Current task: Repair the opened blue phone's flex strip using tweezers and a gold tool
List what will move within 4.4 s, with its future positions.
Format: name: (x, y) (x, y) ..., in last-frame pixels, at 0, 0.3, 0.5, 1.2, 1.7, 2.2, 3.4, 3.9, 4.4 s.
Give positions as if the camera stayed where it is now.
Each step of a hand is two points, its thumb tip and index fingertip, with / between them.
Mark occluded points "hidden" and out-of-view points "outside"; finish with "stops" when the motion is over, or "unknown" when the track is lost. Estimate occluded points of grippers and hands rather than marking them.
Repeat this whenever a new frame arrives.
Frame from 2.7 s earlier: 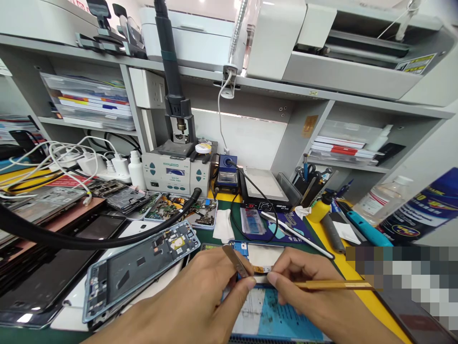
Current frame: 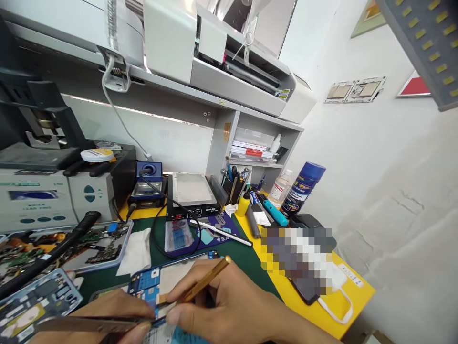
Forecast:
metal tweezers: hidden hidden (121, 313) (121, 307) (124, 311) (133, 311) (136, 307) (126, 304) (133, 299)
gold-handled craft knife: (199, 285) (209, 277) (210, 271) (211, 276) (209, 275) (211, 281) (216, 285) (213, 275) (213, 275)
right hand: (167, 323)/(160, 313) (168, 314)/(173, 311) (172, 300)/(172, 315) (171, 305)/(164, 323) (169, 306)/(162, 318) (169, 308)/(160, 307) (168, 311)/(167, 327) (170, 302)/(174, 318) (170, 305)/(169, 319)

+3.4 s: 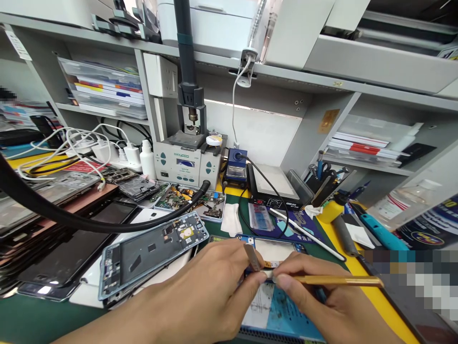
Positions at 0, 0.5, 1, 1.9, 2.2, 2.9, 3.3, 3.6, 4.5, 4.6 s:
metal tweezers: (253, 259) (250, 253) (253, 252) (252, 247) (250, 244) (247, 239) (249, 239) (245, 240) (238, 248) (238, 248)
gold-handled craft knife: (331, 281) (323, 270) (324, 270) (323, 273) (324, 274) (326, 274) (322, 270) (323, 273) (317, 277) (317, 280)
left hand: (261, 277)/(263, 282) (260, 274)/(270, 281) (260, 274)/(267, 278) (261, 271)/(266, 266) (261, 267)/(267, 256) (258, 262)/(265, 253) (260, 261)/(265, 254) (257, 258)/(265, 260) (254, 267)/(253, 247) unknown
right hand: (279, 277)/(275, 289) (278, 271)/(277, 285) (278, 273)/(274, 283) (275, 275)/(269, 280) (275, 277)/(269, 283) (277, 274)/(272, 279) (273, 271)/(270, 275) (274, 272)/(270, 273) stops

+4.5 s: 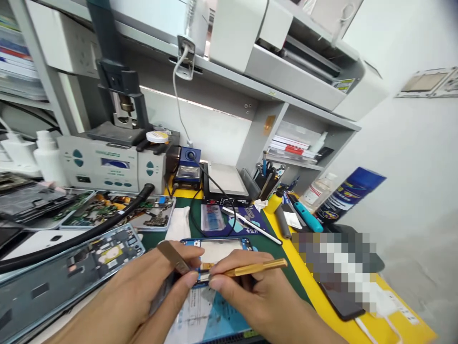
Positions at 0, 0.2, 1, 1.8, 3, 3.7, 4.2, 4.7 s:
metal tweezers: (175, 259) (174, 259) (169, 262) (173, 262) (179, 281) (176, 291) (174, 285) (176, 285)
gold-handled craft knife: (250, 269) (251, 272) (251, 270) (256, 270) (258, 262) (260, 261) (260, 264) (261, 265)
right hand: (212, 279)/(206, 280) (212, 280)/(206, 278) (217, 277)/(209, 278) (219, 275)/(207, 279) (220, 269)/(210, 278) (222, 265)/(221, 289) (223, 267)/(217, 285) (221, 270)/(212, 284)

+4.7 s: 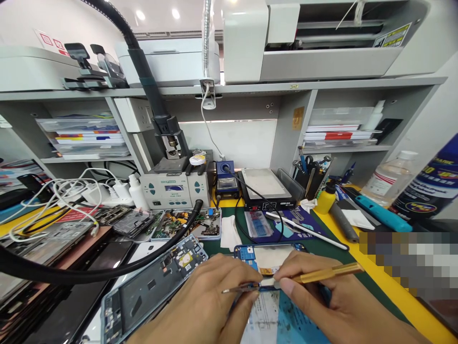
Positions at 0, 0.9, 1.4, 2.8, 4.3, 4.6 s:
right hand: (280, 277)/(274, 291) (281, 284)/(275, 298) (277, 282)/(268, 291) (281, 278)/(285, 298) (280, 281)/(279, 297) (282, 278)/(286, 297)

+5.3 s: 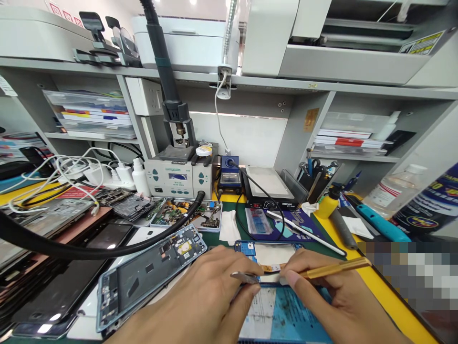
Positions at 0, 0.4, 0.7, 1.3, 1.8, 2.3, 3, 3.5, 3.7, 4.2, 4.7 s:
gold-handled craft knife: (328, 270) (326, 269) (326, 268) (324, 267) (326, 267) (326, 268) (322, 264) (322, 262) (321, 260) (321, 265) (322, 270)
right hand: (286, 271)/(285, 288) (284, 270)/(287, 292) (284, 269)/(287, 291) (285, 268)/(283, 288) (285, 266)/(282, 286) (286, 268)/(285, 288) (287, 263)/(289, 286) (290, 264)/(298, 288) (291, 264)/(300, 288) (293, 266)/(299, 292) (290, 270)/(295, 298)

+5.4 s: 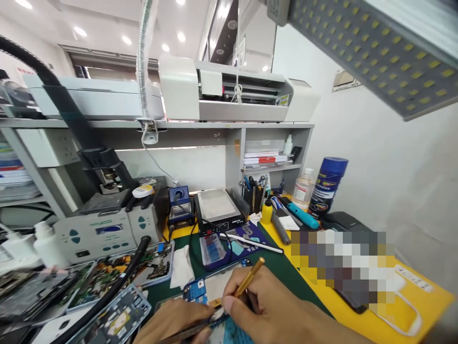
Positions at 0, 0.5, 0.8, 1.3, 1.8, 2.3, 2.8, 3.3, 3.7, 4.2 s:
right hand: (228, 304)/(230, 313) (225, 302)/(231, 313) (220, 298)/(230, 316) (221, 295)/(231, 320) (223, 295)/(232, 320) (223, 297)/(235, 320) (224, 292)/(236, 317) (223, 294)/(233, 319) (222, 294)/(231, 318) (221, 300)/(228, 323)

